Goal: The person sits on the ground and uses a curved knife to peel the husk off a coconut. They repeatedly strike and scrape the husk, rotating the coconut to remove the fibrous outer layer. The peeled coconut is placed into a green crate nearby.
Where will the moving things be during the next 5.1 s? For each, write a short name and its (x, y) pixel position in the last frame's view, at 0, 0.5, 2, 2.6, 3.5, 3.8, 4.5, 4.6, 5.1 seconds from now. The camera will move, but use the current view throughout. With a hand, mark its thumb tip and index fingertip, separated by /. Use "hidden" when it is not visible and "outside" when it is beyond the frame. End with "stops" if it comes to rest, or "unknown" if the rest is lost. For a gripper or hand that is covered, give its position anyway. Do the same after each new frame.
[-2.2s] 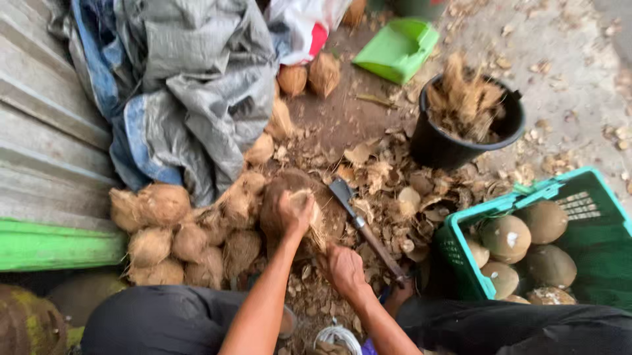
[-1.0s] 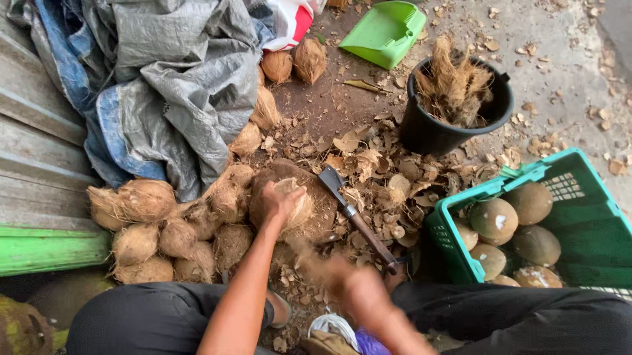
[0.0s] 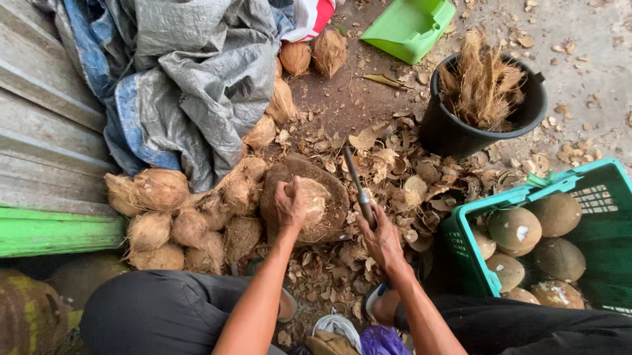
partly husked coconut: (309, 202) (309, 201) (306, 203) (291, 209) (287, 209) (286, 210) (301, 201) (299, 199) (305, 202)
wooden-handled curved knife: (362, 197) (351, 218) (360, 220) (360, 203) (361, 202) (361, 202) (355, 199) (355, 197) (357, 210)
left hand: (302, 176)/(291, 180) (296, 174)/(297, 186) (304, 180)/(300, 184) (290, 193)/(283, 187) (299, 204)/(275, 193) (294, 204)/(282, 190) (322, 214)/(300, 182) (315, 202)/(288, 177) (304, 185)/(293, 180)
right hand: (360, 218)/(365, 217) (346, 238)/(350, 247) (341, 233)/(339, 240) (359, 222)/(366, 221) (300, 227)/(307, 234) (337, 229)/(338, 225) (359, 230)/(373, 216) (360, 225)/(375, 202) (349, 239)/(354, 236)

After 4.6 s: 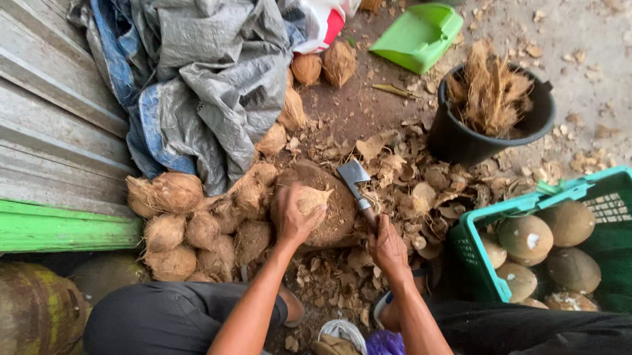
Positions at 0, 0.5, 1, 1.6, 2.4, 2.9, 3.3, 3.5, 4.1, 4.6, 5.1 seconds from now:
partly husked coconut: (308, 205) (314, 207) (313, 208) (311, 209) (315, 211) (309, 212) (307, 215) (305, 215) (310, 218) (298, 212) (305, 209)
wooden-handled curved knife: (363, 203) (366, 216) (371, 227) (341, 228) (363, 225) (340, 231) (347, 235) (351, 236) (346, 242) (348, 235) (365, 220)
left hand: (324, 208)/(298, 183) (313, 191)/(303, 186) (300, 185)/(302, 192) (300, 187)/(301, 189) (310, 196)/(305, 191) (311, 194)/(297, 197) (310, 198)/(301, 199) (307, 200)/(299, 195) (309, 200)/(297, 195) (288, 196)/(289, 189) (292, 183)/(295, 197)
right hand: (369, 231)/(383, 209) (357, 244)/(362, 241) (351, 244)/(352, 243) (341, 248)/(342, 252) (348, 248)/(355, 260) (339, 251)/(346, 252) (345, 256)/(355, 265) (348, 256)/(360, 266) (342, 258)/(346, 258) (345, 256)/(353, 255) (348, 242)/(352, 250)

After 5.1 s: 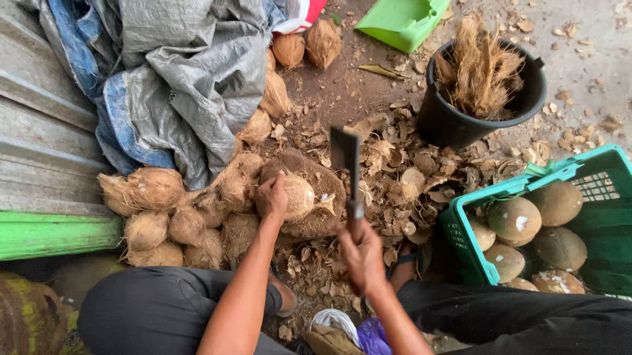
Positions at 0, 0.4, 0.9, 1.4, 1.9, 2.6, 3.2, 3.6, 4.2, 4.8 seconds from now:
partly husked coconut: (294, 198) (297, 196) (300, 198) (298, 200) (302, 203) (306, 202) (303, 203) (299, 199) (302, 194) (309, 193)
wooden-handled curved knife: (354, 208) (362, 208) (334, 219) (356, 206) (353, 216) (336, 221) (339, 223) (338, 219) (337, 217) (352, 214)
left hand: (280, 172)/(284, 186) (286, 172)/(287, 185) (289, 173)/(291, 188) (301, 183)/(294, 177) (294, 178)/(296, 183) (300, 185)/(300, 179) (298, 181)/(298, 178) (291, 187)/(288, 178) (284, 170)/(296, 179) (291, 173)/(298, 180)
right hand: (338, 231)/(342, 239) (340, 230)/(341, 239) (332, 235)/(331, 238) (344, 225)/(345, 214) (341, 230)/(349, 243) (330, 234)/(338, 243) (334, 237)/(337, 242) (331, 237)/(341, 248) (326, 226)/(336, 240) (337, 224)/(340, 237)

